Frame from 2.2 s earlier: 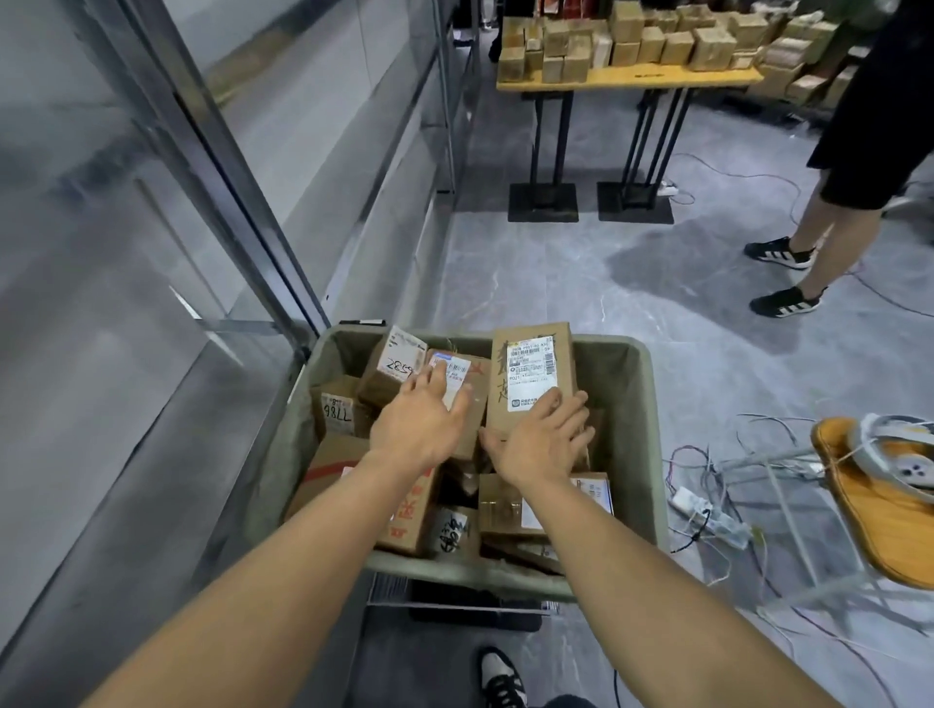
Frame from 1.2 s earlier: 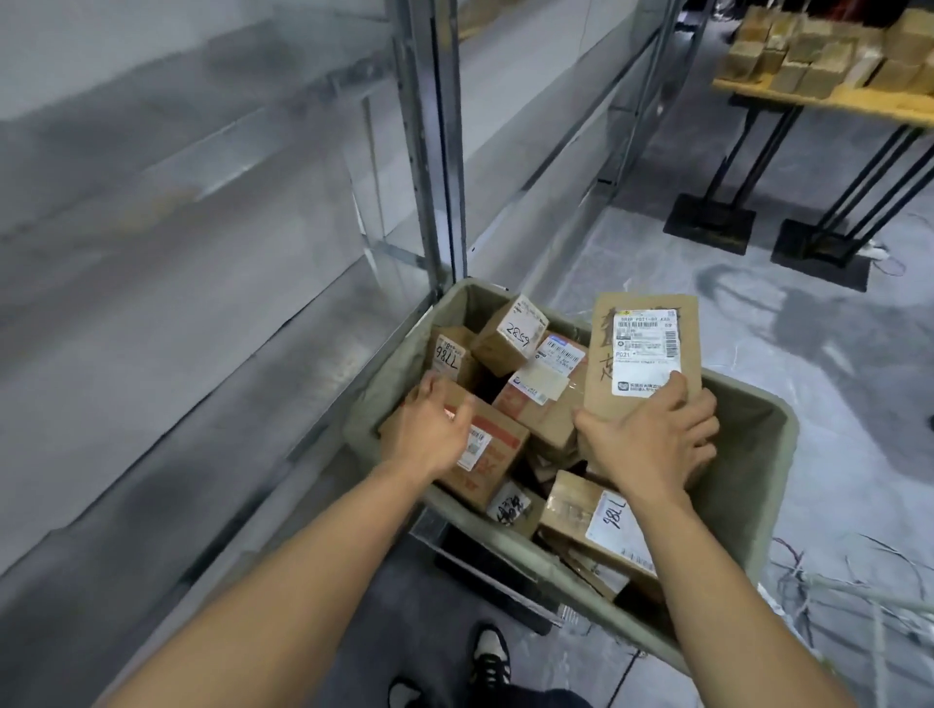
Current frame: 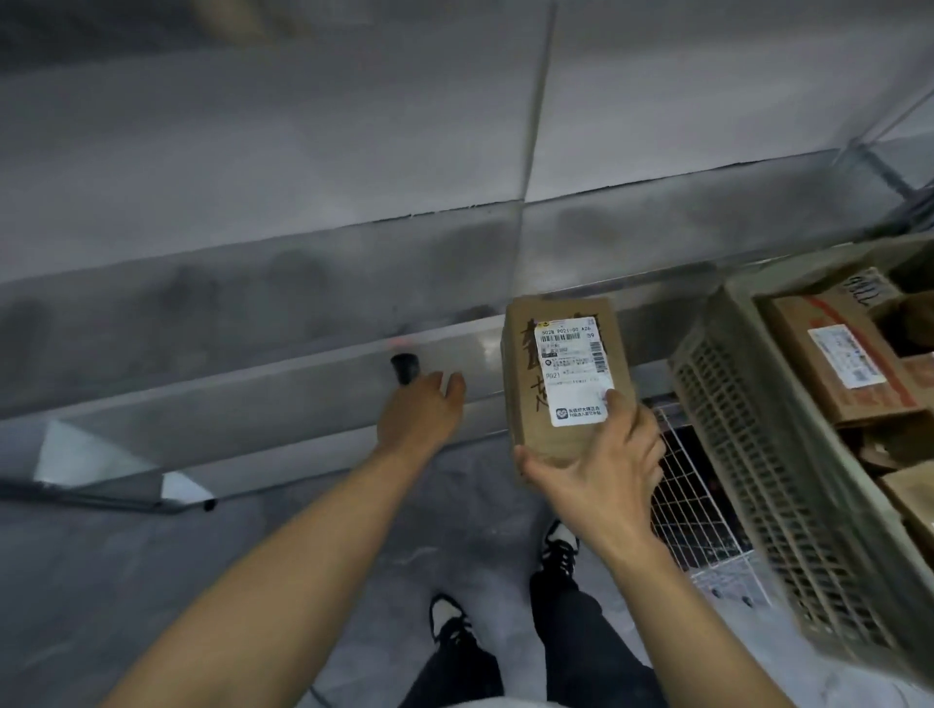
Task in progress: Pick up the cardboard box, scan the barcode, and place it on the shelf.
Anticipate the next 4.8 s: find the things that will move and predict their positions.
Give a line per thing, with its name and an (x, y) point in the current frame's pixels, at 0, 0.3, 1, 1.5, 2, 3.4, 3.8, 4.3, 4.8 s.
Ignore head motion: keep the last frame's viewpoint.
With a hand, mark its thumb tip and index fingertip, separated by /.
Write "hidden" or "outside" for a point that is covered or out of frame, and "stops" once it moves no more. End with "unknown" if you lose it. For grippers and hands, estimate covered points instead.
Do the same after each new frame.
large cardboard box with white label and black writing: (566, 377) (509, 421) (472, 387) (487, 385) (538, 405) (284, 394) outside hidden hidden
black corded barcode scanner: (406, 368) (406, 368) (408, 366) (418, 367) (439, 407) outside outside hidden hidden
left hand: (454, 374)/(443, 403) (409, 378)/(402, 402) (417, 353)/(385, 360) (433, 363)/(405, 368) (463, 423)/(425, 382) (101, 544)/(7, 532) outside unknown
right hand: (514, 455)/(612, 395) (473, 492)/(545, 436) (446, 435)/(495, 394) (461, 436)/(511, 394) (523, 491)/(579, 414) (356, 520)/(370, 366) outside unknown

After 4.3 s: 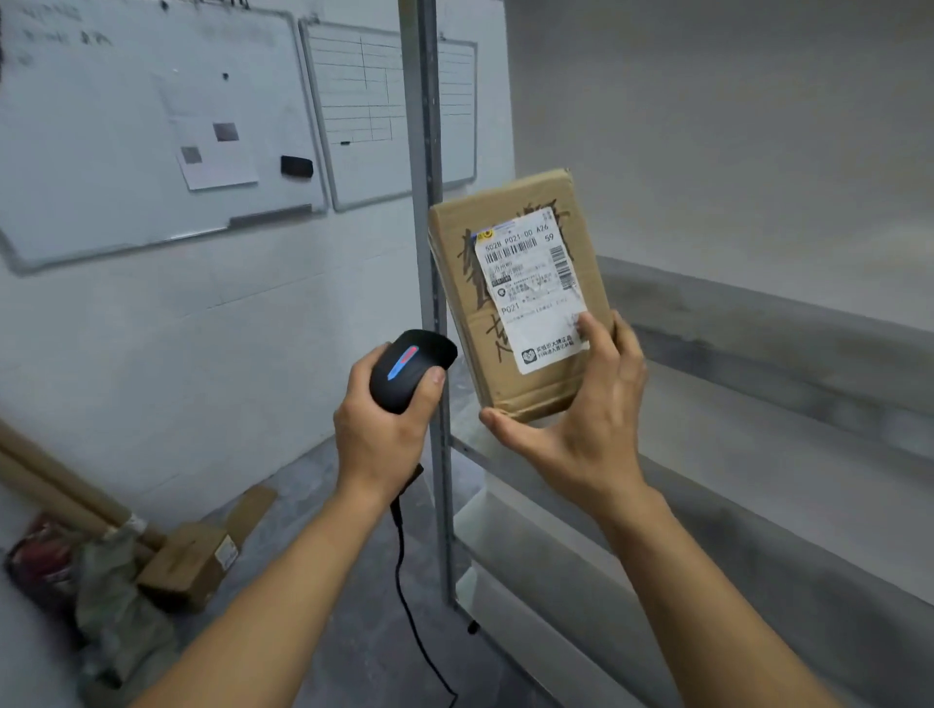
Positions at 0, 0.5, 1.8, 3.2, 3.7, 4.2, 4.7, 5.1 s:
large cardboard box with white label and black writing: (522, 295) (526, 175) (497, 198) stops
black corded barcode scanner: (410, 368) (410, 273) (469, 306) hidden hidden hidden hidden hidden
left hand: (437, 369)/(397, 347) (431, 265)/(398, 259) (472, 304)/(468, 285) unknown
right hand: (489, 412)/(583, 318) (472, 259)/(562, 208) (561, 332)/(607, 313) unknown

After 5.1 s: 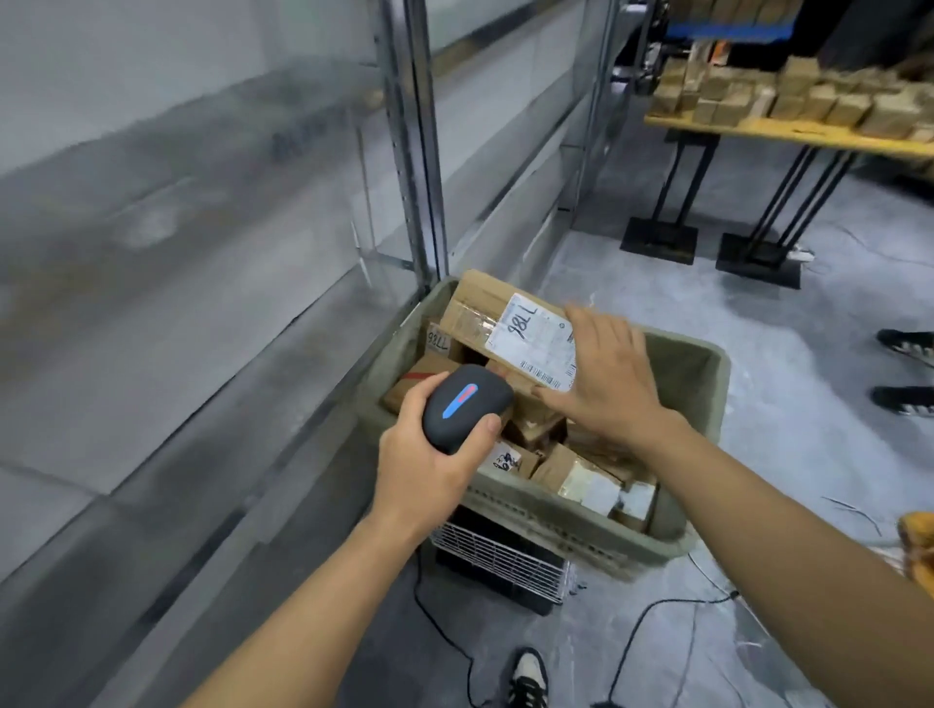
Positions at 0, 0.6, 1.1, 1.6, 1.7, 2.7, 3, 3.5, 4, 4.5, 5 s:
black corded barcode scanner: (464, 407) (292, 507) (190, 580) outside outside hidden hidden hidden hidden hidden hidden
narrow cardboard box marked 7786: (514, 333) (328, 362) (283, 396) (132, 510) (85, 543) hidden hidden hidden hidden hidden hidden
left hand: (493, 425)/(458, 381) (328, 525)/(275, 472) (233, 601)/(175, 536) outside outside unknown
right hand: (528, 381)/(567, 312) (367, 422)/(387, 327) (315, 456)/(345, 350) (166, 596)/(220, 454) (118, 637)/(175, 479) unknown

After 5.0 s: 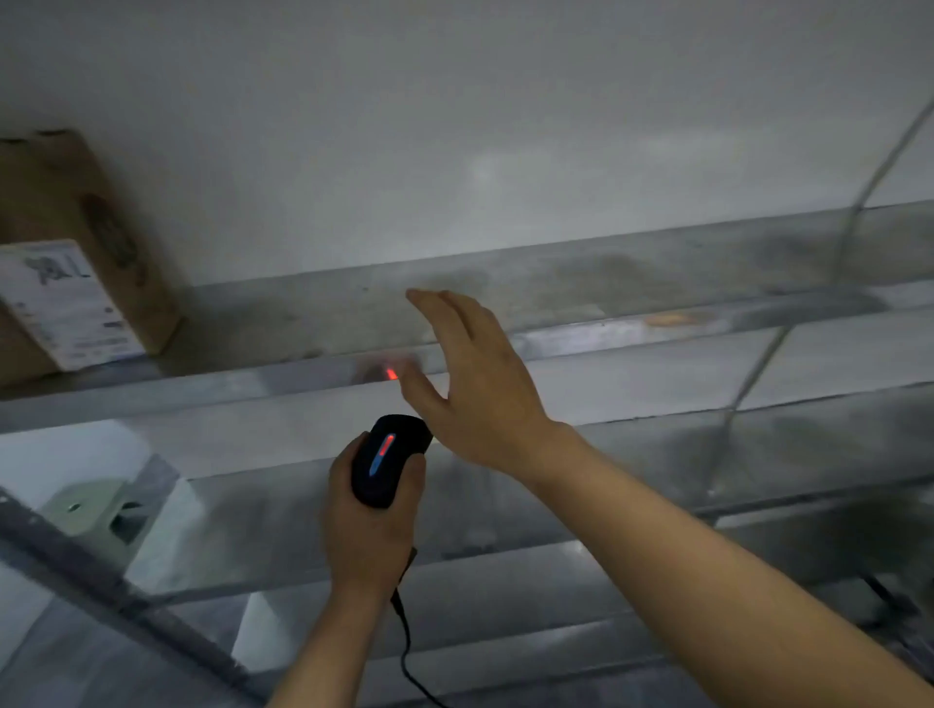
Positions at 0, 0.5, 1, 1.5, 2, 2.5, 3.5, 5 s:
black corded barcode scanner: (388, 458) (748, 438) outside outside outside outside outside (898, 440)
left hand: (418, 454)/(372, 434) (803, 456)/(733, 413) outside outside outside outside outside (926, 451)/(880, 418)
right hand: (405, 361)/(418, 292) (814, 415)/(835, 361) outside outside outside outside outside outside

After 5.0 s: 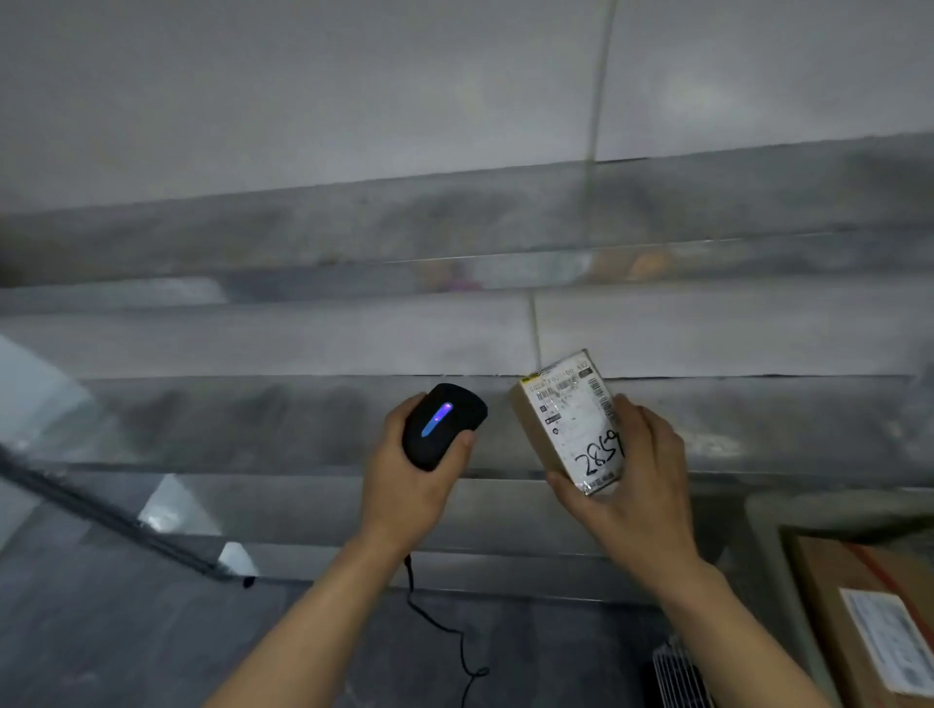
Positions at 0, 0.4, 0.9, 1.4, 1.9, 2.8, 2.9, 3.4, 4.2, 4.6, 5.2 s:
black corded barcode scanner: (442, 425) (128, 475) outside outside outside outside outside outside (298, 538) (477, 619) (765, 588)
small cardboard box marked 2859: (571, 423) (261, 448) outside outside outside outside outside outside hidden hidden hidden
left hand: (468, 439)/(436, 401) (158, 468)/(121, 454) outside outside outside outside outside outside/(2, 368) (290, 583)/(325, 510) (461, 679)/(520, 580) (766, 636)/(803, 578)
right hand: (555, 477)/(616, 403) (238, 519)/(298, 401) outside outside outside outside outside outside/(21, 333) (363, 693)/(446, 671) outside outside

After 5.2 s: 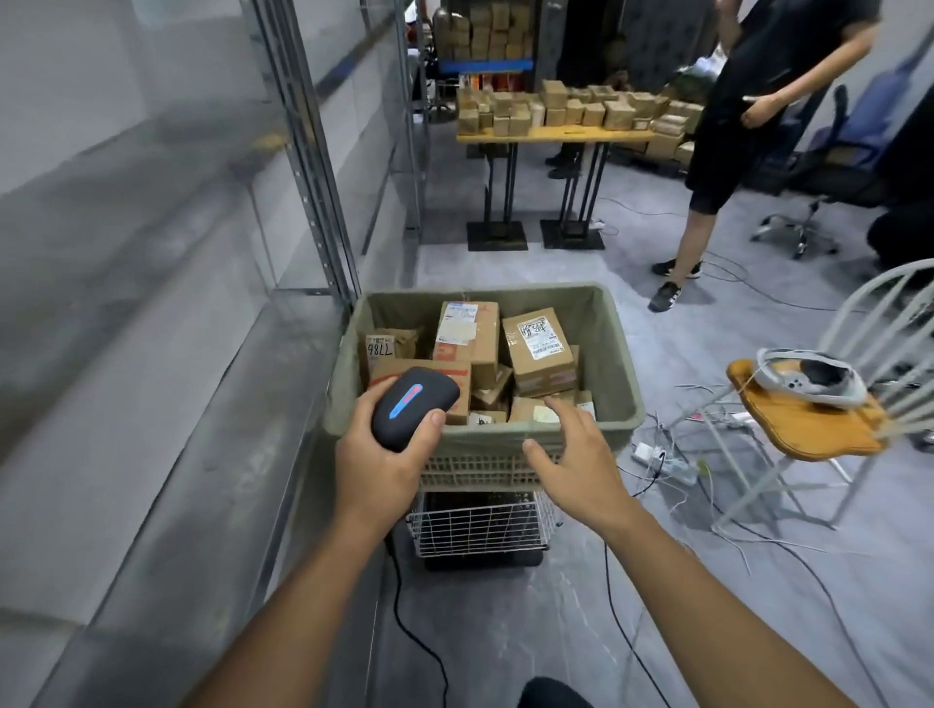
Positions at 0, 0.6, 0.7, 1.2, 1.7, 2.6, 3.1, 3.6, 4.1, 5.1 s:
black corded barcode scanner: (413, 407) (480, 323) (483, 316) (488, 308) (476, 309) (500, 268) (471, 268) (382, 327) (304, 415) outside
cardboard box with scribbled label: (539, 346) (539, 346) (539, 346) (538, 343) (539, 345) (547, 289) (480, 276) (397, 315) (340, 393) (264, 584)
left hand: (441, 416)/(409, 384) (499, 326)/(474, 308) (502, 319)/(477, 304) (501, 315)/(483, 298) (488, 316)/(472, 300) (516, 279)/(497, 255) (492, 281)/(465, 250) (408, 347)/(370, 303) (343, 440)/(282, 376) outside/(253, 685)
right hand: (528, 440)/(544, 397) (539, 364)/(562, 342) (536, 359)/(560, 338) (520, 364)/(566, 341) (510, 365)/(568, 343) (534, 324)/(592, 282) (508, 317)/(532, 247) (456, 352)/(429, 258) (423, 412)/(347, 316) (410, 556)/(245, 486)

